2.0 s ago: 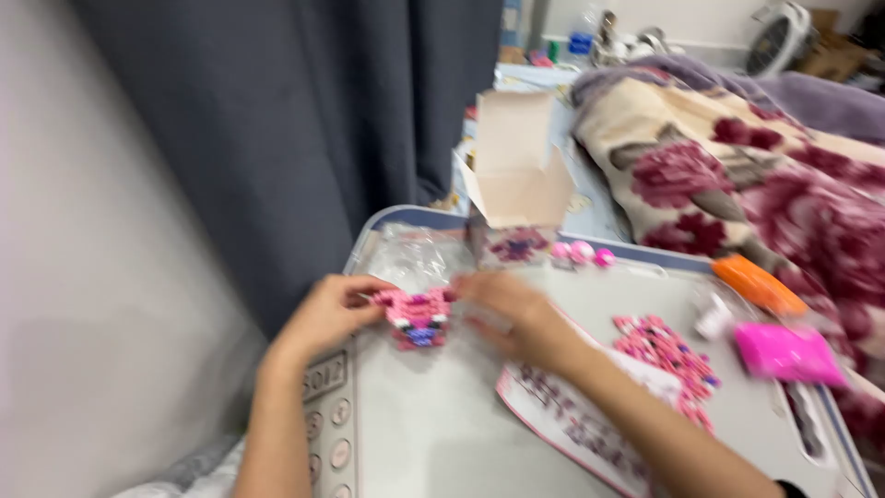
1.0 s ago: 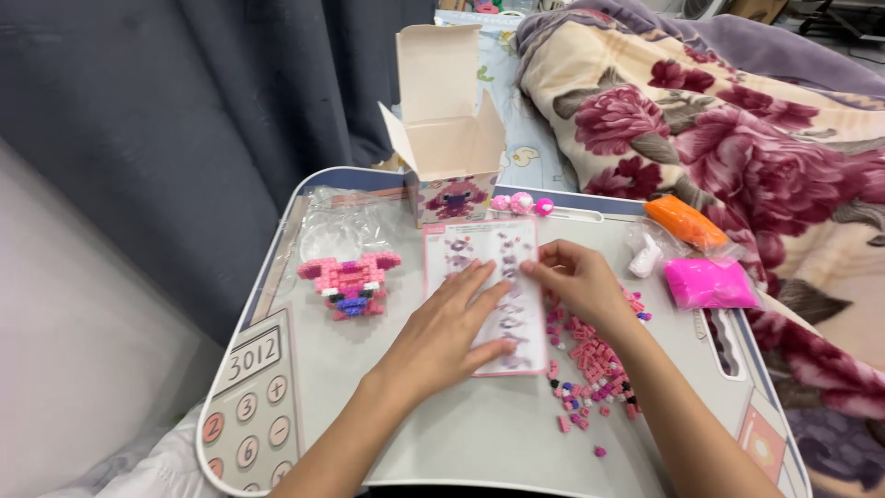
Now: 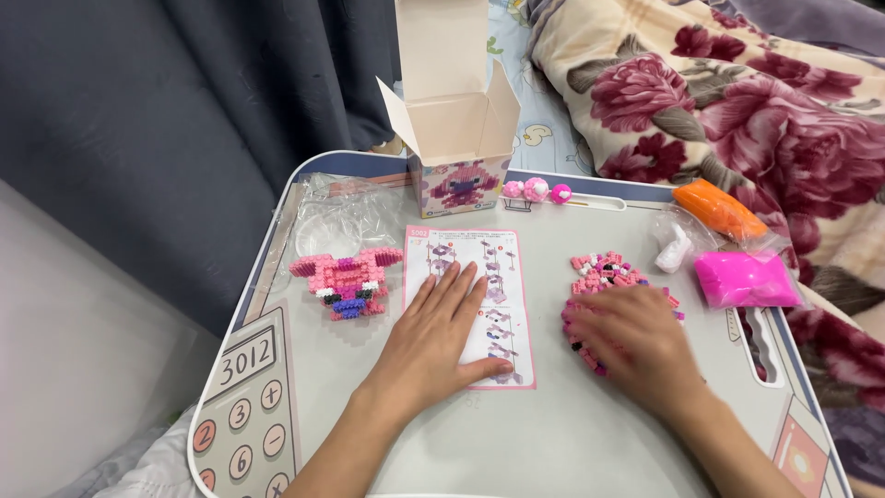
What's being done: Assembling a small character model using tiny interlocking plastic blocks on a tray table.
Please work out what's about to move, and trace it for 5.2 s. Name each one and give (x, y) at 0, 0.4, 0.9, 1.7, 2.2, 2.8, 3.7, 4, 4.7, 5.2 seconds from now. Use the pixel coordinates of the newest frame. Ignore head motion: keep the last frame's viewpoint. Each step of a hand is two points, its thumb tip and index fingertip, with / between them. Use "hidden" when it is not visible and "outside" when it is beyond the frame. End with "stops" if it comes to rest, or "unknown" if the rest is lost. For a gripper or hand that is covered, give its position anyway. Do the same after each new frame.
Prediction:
pile of tiny pink blocks: (613, 307) (626, 325) (625, 327) (607, 334) stops
small pink block piece: (595, 311) hidden hidden hidden (516, 283) (517, 277) (505, 277) (510, 277) (521, 281) (525, 280)
tiny white block: hidden hidden hidden hidden hidden hidden hidden (554, 287) (538, 277) (534, 276)
left hand: (507, 368)/(482, 280) (507, 372)/(489, 285) (532, 332)/(542, 318) (585, 343)/(587, 338) (517, 293)/(504, 289) (512, 283)/(521, 274) (503, 283)/(509, 276) (513, 285)/(519, 269) stops
right hand: (575, 332)/(568, 319) (700, 355)/(690, 330) (612, 347)/(601, 333) (603, 343)/(599, 332) (580, 367)/(568, 362) (580, 311)/(577, 298) (586, 321)/(575, 313) (555, 299)/(556, 273) (540, 286)/(538, 261) (542, 282)/(535, 272)

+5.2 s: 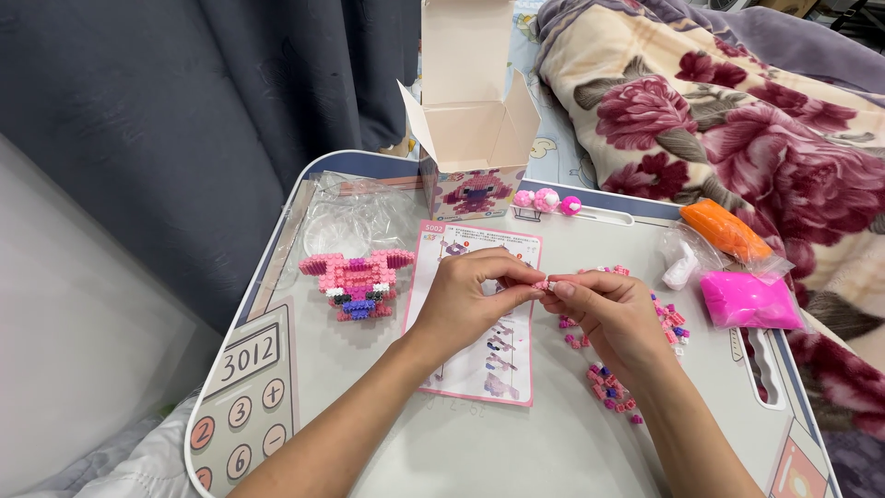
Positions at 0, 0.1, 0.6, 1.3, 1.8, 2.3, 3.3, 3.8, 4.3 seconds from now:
small pink block piece: (541, 285) (540, 285) (541, 286) (543, 288) (543, 292) (545, 290) (518, 268) (514, 266) (520, 279)
tiny black block: hidden hidden hidden hidden hidden hidden (681, 380) (661, 390) (615, 292)
left hand: (538, 292)/(542, 277) (539, 292)/(543, 278) (536, 292)/(541, 280) (537, 292)/(542, 280) (541, 295)/(546, 286) (549, 301)/(550, 286) (524, 277)/(520, 267) (527, 277)/(525, 265) (533, 290)/(535, 277)
right hand: (557, 288)/(550, 278) (554, 288)/(549, 280) (553, 289)/(548, 280) (552, 289)/(549, 281) (553, 293)/(551, 288) (552, 293)/(551, 286) (689, 373)/(682, 368) (680, 401)/(673, 398) (623, 306)/(618, 285)

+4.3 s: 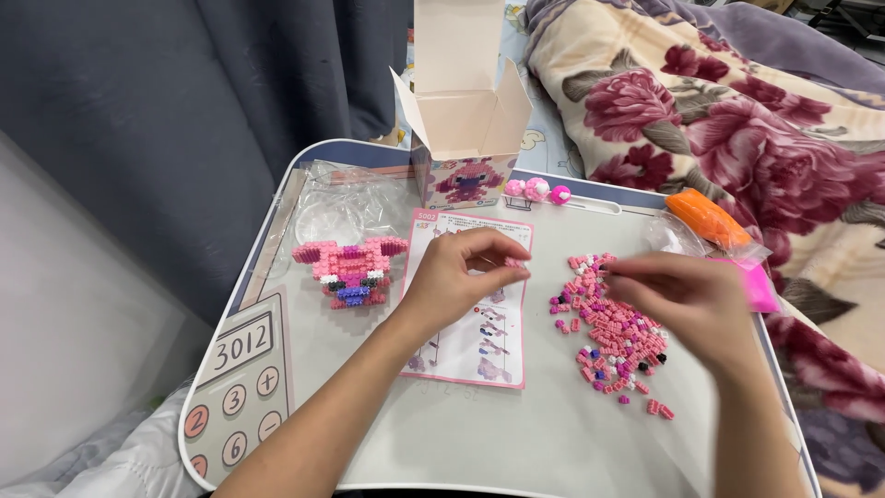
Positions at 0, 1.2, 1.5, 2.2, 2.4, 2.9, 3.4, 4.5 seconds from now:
small pink block piece: (514, 263) (524, 263) (524, 265) (526, 271) (528, 272) (531, 279) (535, 274) (542, 299)
tiny black block: (606, 275) (541, 265) (541, 266) (540, 271) (541, 273) hidden hidden hidden
left hand: (528, 273)/(529, 261) (522, 264)/(529, 254) (521, 267)/(528, 256) (526, 270)/(532, 262) (529, 272)/(532, 265) (532, 281)/(537, 271) (540, 290)/(541, 266) (540, 310)/(545, 304)
right hand: (613, 289)/(608, 269) (547, 266)/(540, 255) (546, 267)/(540, 256) (542, 274)/(539, 268) (545, 274)/(541, 269) (544, 288)/(539, 261) (547, 285)/(551, 264) (585, 358)/(584, 354)

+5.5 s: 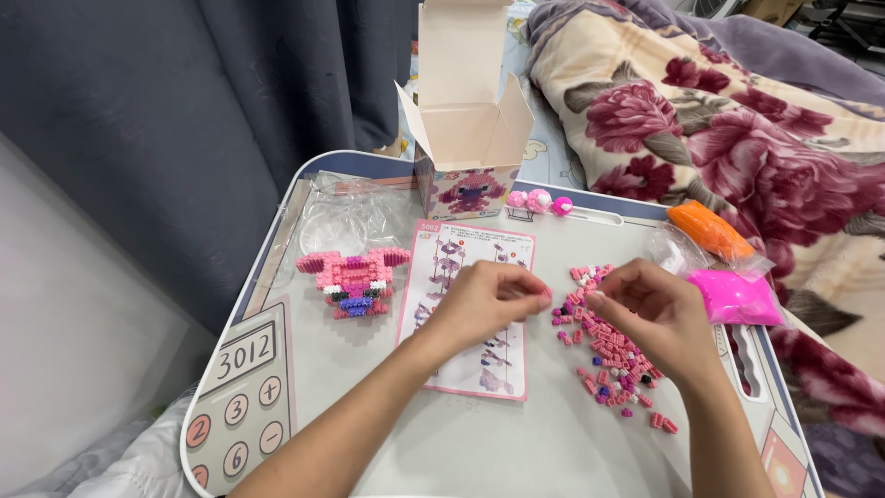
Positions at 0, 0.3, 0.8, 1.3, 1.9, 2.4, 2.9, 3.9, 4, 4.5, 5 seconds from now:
small pink block piece: (546, 295) (541, 282) (539, 288) (539, 283) (538, 279) (540, 280) (541, 285) (537, 288) (536, 286) (532, 282) (513, 274)
tiny white block: (597, 293) (576, 270) (558, 273) (549, 274) (546, 273) (545, 275) hidden hidden hidden hidden hidden
left hand: (545, 307)/(546, 291) (539, 296)/(543, 284) (534, 304)/(539, 293) (538, 296)/(542, 288) (537, 291)/(541, 286) (540, 296)/(543, 288) (535, 301)/(541, 289) (533, 301)/(534, 288) (531, 301)/(533, 282) (532, 295)/(532, 291) (513, 282)/(512, 278)
right hand: (589, 305)/(597, 292) (568, 282)/(579, 264) (562, 281)/(557, 265) (558, 275)/(547, 264) (555, 271)/(544, 266) (553, 274)/(545, 270) (548, 279)/(542, 269) (547, 293)/(544, 281) (549, 294)/(545, 277) (671, 385)/(667, 380) (654, 345)/(648, 332)

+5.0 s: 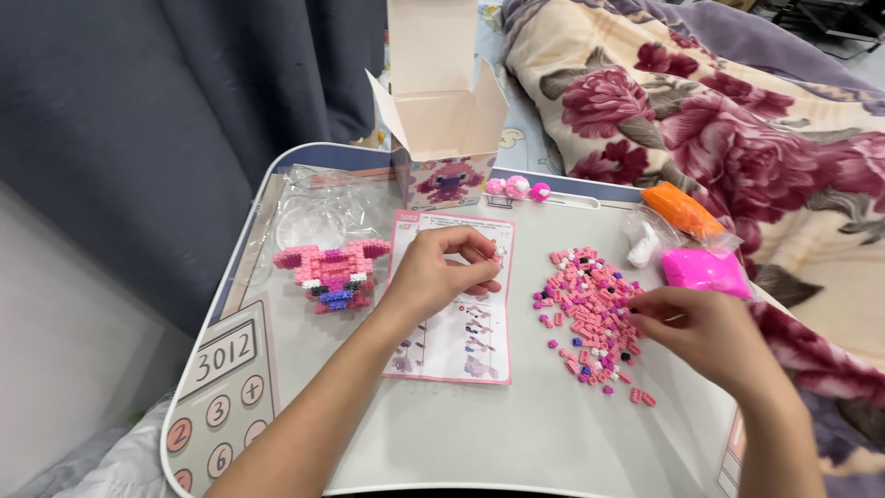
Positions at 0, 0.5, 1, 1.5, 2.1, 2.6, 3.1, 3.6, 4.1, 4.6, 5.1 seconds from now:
small pink block piece: (495, 259) (496, 259) (499, 263) (511, 275) (512, 272) (513, 274) (512, 273) (511, 277) (515, 293) (493, 257) (479, 245)
tiny black block: (634, 352) (624, 357) (591, 281) (526, 267) (525, 263) (523, 264) (522, 261) (522, 271) hidden hidden hidden
left hand: (495, 267)/(494, 263) (498, 267)/(501, 259) (499, 272)/(499, 265) (509, 292)/(514, 278) (511, 289)/(513, 279) (512, 290)/(513, 280) (509, 288)/(513, 278) (503, 293)/(510, 282) (499, 308)/(509, 298) (491, 263)/(490, 258) (485, 247)/(486, 234)
right hand: (633, 322)/(627, 309) (626, 366)/(622, 364) (600, 287)/(592, 281) (534, 264)/(526, 258) (532, 259)/(521, 259) (529, 261)/(524, 260) (526, 258)/(523, 257) (525, 274)/(526, 246) (528, 296)/(543, 266) (602, 351)/(596, 349) (591, 358)/(593, 360)

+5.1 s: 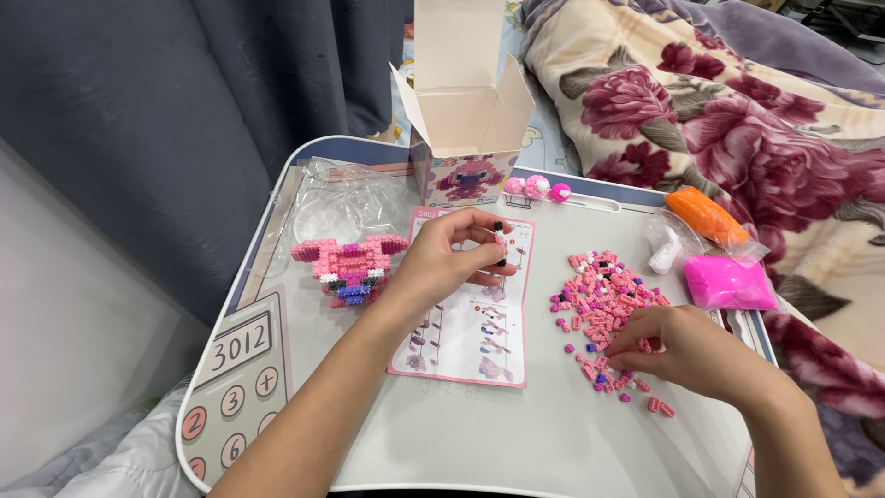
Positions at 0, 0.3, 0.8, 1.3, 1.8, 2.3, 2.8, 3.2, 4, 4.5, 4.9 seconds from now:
small pink block piece: (501, 245) (499, 247) (511, 268) (536, 282) (538, 283) (536, 282) (528, 278) (530, 287) (537, 286) (538, 298) (535, 297)
tiny white block: hidden hidden (591, 286) (549, 264) (546, 263) (545, 265) (542, 268) (547, 278) hidden hidden hidden
left hand: (507, 248)/(508, 234) (504, 250)/(507, 245) (516, 276)/(513, 259) (538, 293)/(536, 273) (540, 293)/(538, 274) (537, 298)/(538, 275) (525, 290)/(532, 270) (528, 300)/(530, 283) (535, 294)/(540, 285) (537, 309)/(545, 295) (531, 307)/(544, 300)
right hand: (610, 366)/(611, 367) (610, 359)/(609, 363) (595, 300)/(591, 278) (556, 265)/(545, 250) (554, 266)/(544, 252) (551, 268)/(546, 254) (542, 283)/(543, 260) (539, 290)/(541, 278) (616, 374)/(607, 365) (617, 345)/(616, 339) (569, 292)/(569, 275)

